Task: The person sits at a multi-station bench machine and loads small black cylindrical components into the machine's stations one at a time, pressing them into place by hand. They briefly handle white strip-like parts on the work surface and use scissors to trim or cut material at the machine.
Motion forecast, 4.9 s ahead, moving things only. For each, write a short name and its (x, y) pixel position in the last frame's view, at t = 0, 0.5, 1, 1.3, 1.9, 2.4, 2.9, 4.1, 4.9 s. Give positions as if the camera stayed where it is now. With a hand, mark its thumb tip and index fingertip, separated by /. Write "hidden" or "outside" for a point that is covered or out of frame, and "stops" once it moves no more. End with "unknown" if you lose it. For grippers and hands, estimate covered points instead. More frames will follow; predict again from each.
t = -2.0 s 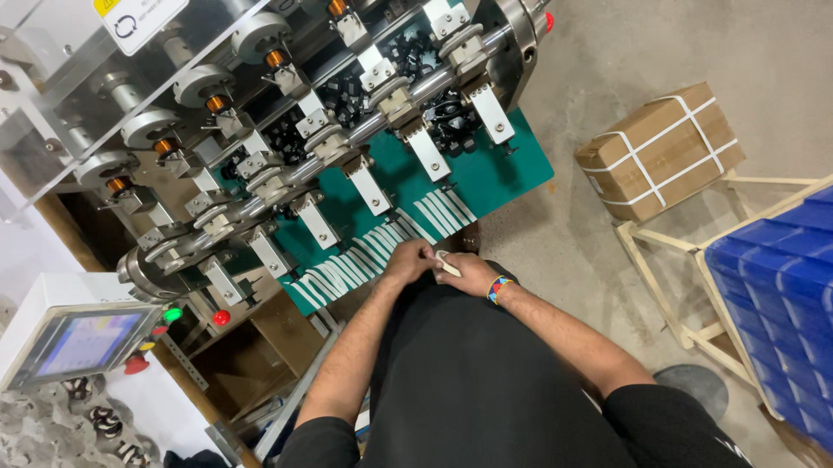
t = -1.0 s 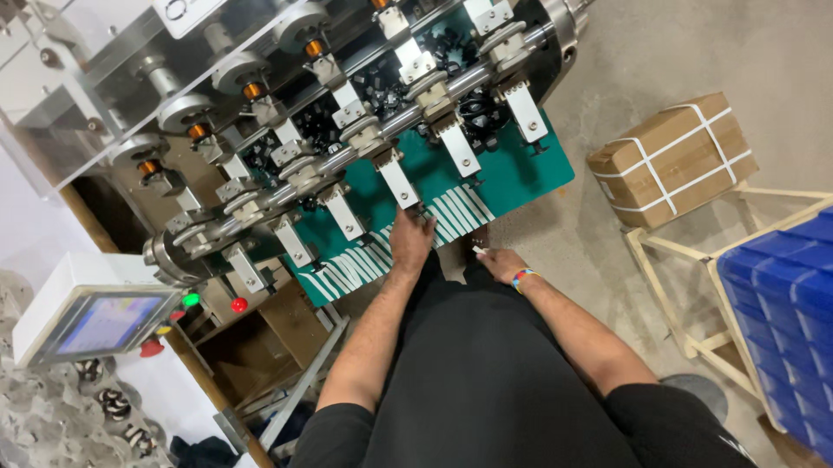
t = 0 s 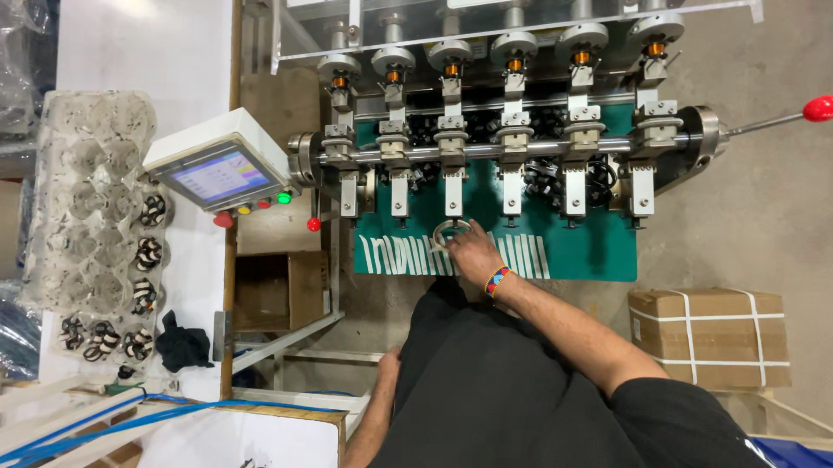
roll of masking tape: (450, 234) (540, 303) (559, 331) (563, 330) (486, 260) (391, 199) stops
left hand: (413, 340)/(410, 340) (433, 176)/(408, 150) (464, 162)/(433, 130) (506, 167)/(487, 141) (423, 287)/(417, 282) (411, 357)/(421, 378) (407, 305)/(411, 309) (394, 303)/(376, 307) (374, 292)/(368, 312)
right hand: (450, 248)/(446, 241) (531, 314)/(533, 306) (546, 331)/(552, 325) (550, 332)/(553, 324) (476, 276)/(477, 266) (467, 306)/(470, 300) (577, 365)/(588, 372) (507, 319)/(517, 321) (540, 289)/(542, 303)

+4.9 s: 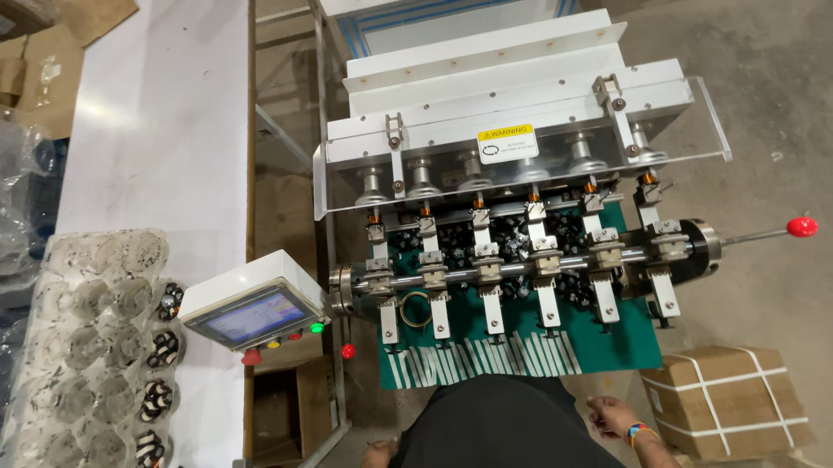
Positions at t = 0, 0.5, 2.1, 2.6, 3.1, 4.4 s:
left hand: (404, 406)/(399, 429) (334, 318)/(347, 322) (342, 304)/(343, 312) (303, 320)/(337, 301) (309, 329)/(349, 314) (441, 397)/(438, 407)
right hand: (574, 384)/(577, 397) (759, 210)/(731, 223) unknown

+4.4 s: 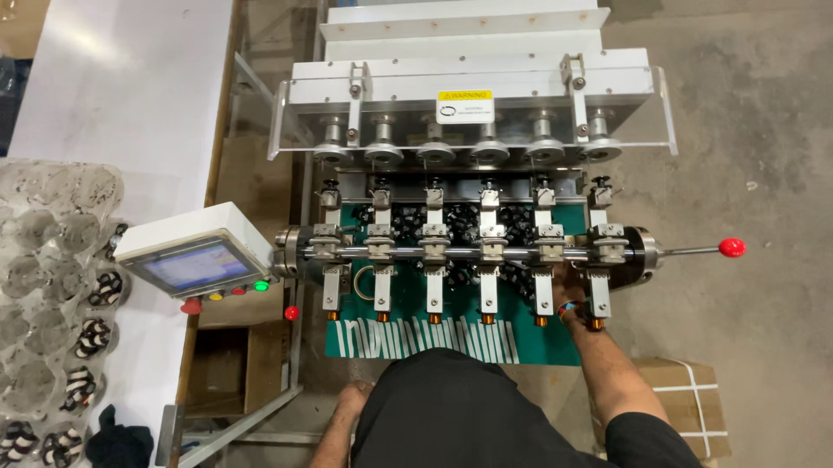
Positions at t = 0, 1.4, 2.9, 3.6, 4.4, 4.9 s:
black-handled scissors: hidden (444, 352) (451, 353) (502, 376) (640, 242) (667, 256)
left hand: (383, 371)/(380, 380) outside (381, 374)/(374, 373) (378, 390)/(374, 392) (587, 212)/(568, 216) (605, 196)/(597, 194)
right hand: (549, 291)/(552, 273) (449, 367)/(455, 349) (442, 366)/(463, 349) (503, 387)/(510, 371) (648, 258)/(644, 216) (680, 270)/(671, 240)

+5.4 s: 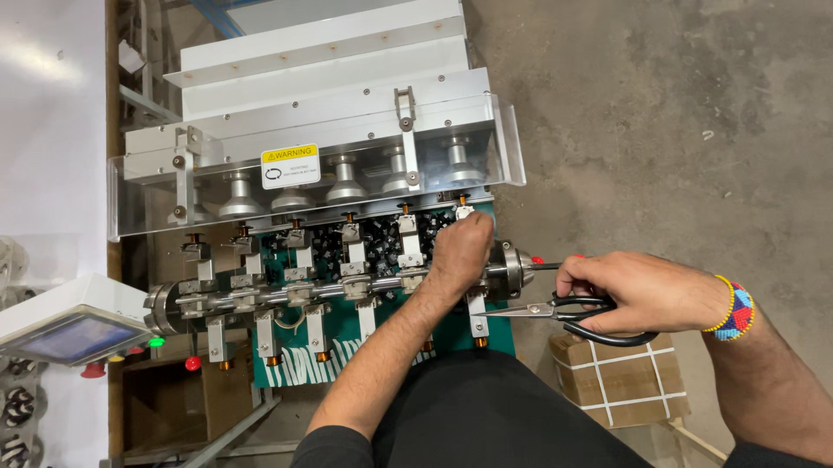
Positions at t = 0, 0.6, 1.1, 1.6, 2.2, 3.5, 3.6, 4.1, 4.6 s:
black-handled scissors: (560, 313) (440, 262) (489, 319) (400, 267) (422, 334) (368, 317) (368, 319) (347, 337) (358, 345)
left hand: (491, 234)/(486, 231) (404, 231)/(397, 237) (434, 230)/(428, 232) (354, 239)/(345, 243) (382, 246)/(377, 247) (324, 248)/(321, 257) (313, 249)/(304, 264) (309, 240)/(306, 240) (315, 240)/(303, 239)
right hand: (574, 325)/(561, 291) (459, 284)/(453, 246) (510, 338)/(490, 302) (415, 299)/(413, 247) (439, 349)/(425, 314) (383, 335)/(375, 299) (382, 338)/(374, 301) (359, 357)/(354, 322) (371, 362)/(368, 331)

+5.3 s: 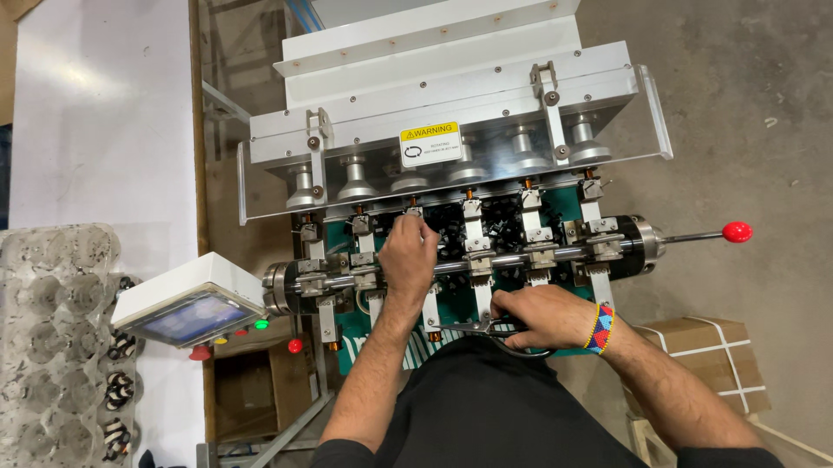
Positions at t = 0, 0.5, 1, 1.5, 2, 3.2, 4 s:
black-handled scissors: (495, 330) (474, 296) (391, 265) (428, 319) (349, 267) hidden hidden
left hand: (424, 224)/(420, 225) (394, 223)/(390, 223) (355, 231)/(351, 233) (393, 235)/(390, 235) (311, 242)/(302, 247) (340, 239)/(335, 240) (579, 297)/(591, 287)
right hand: (510, 346)/(501, 312) (493, 319)/(484, 276) (406, 284)/(401, 250) (444, 335)/(433, 300) (359, 287)/(366, 250) (537, 271)/(545, 251) (581, 370)/(579, 358)

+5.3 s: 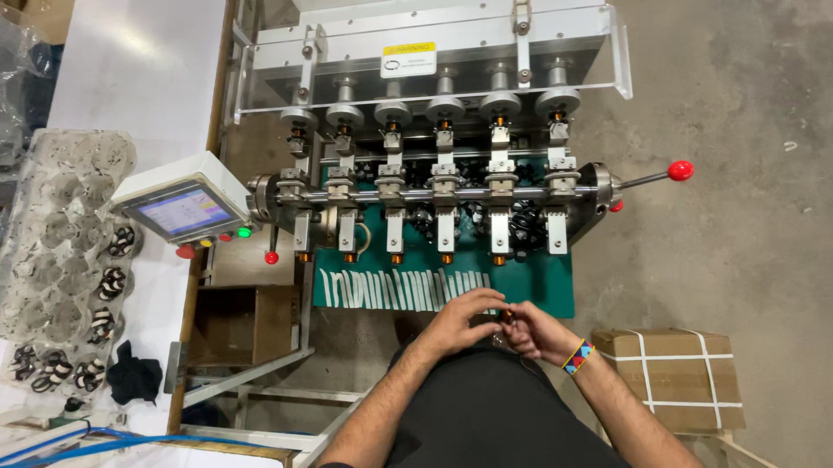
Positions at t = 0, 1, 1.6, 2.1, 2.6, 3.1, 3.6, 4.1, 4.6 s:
black bobbin with copper winding: (506, 315) (392, 289) (415, 290) (437, 301) (444, 285) (404, 284) (371, 294) (361, 306) (400, 309)
white tape strip: (487, 281) (487, 281) (487, 281) (487, 292) (449, 279) (424, 295) (373, 296) (366, 307) (406, 310)
left hand: (499, 327)/(507, 302) (409, 304)/(415, 285) (420, 301)/(420, 282) (439, 314)/(434, 294) (452, 305)/(451, 268) (425, 299)/(425, 278) (384, 298)/(407, 295) (386, 324)/(395, 303) (419, 328)/(428, 300)
right hand: (516, 301)/(514, 328) (413, 306)/(419, 310) (485, 294)/(495, 279) (491, 284)/(489, 282) (461, 301)/(460, 281) (442, 317)/(445, 321) (407, 297)/(403, 290) (419, 300)/(419, 292) (426, 310)/(429, 305)

